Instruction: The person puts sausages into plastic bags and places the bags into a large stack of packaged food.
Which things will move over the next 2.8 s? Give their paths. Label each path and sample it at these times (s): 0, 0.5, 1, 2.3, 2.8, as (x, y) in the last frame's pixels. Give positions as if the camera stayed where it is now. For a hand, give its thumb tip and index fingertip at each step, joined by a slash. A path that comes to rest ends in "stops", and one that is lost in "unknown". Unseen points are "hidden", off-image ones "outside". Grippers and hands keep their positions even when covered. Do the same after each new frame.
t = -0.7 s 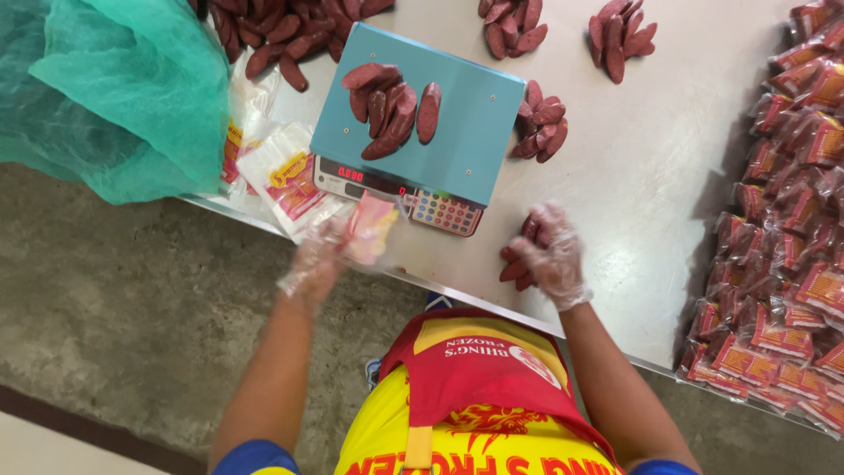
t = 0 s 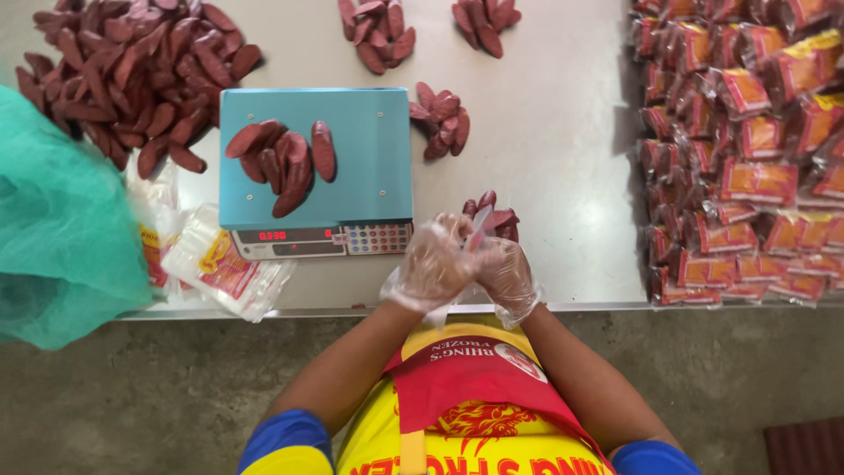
clear plastic bag with red and yellow label: (479, 228) (500, 248) (479, 258) (568, 221) (568, 217)
left hand: (490, 256)/(464, 246) (514, 233)/(505, 234) (474, 243)/(473, 245) (524, 239)/(512, 222) (532, 259)/(521, 250)
right hand: (458, 262)/(466, 257) (492, 264)/(493, 262) (480, 254)/(485, 264) (563, 241)/(562, 219) (556, 241)/(552, 216)

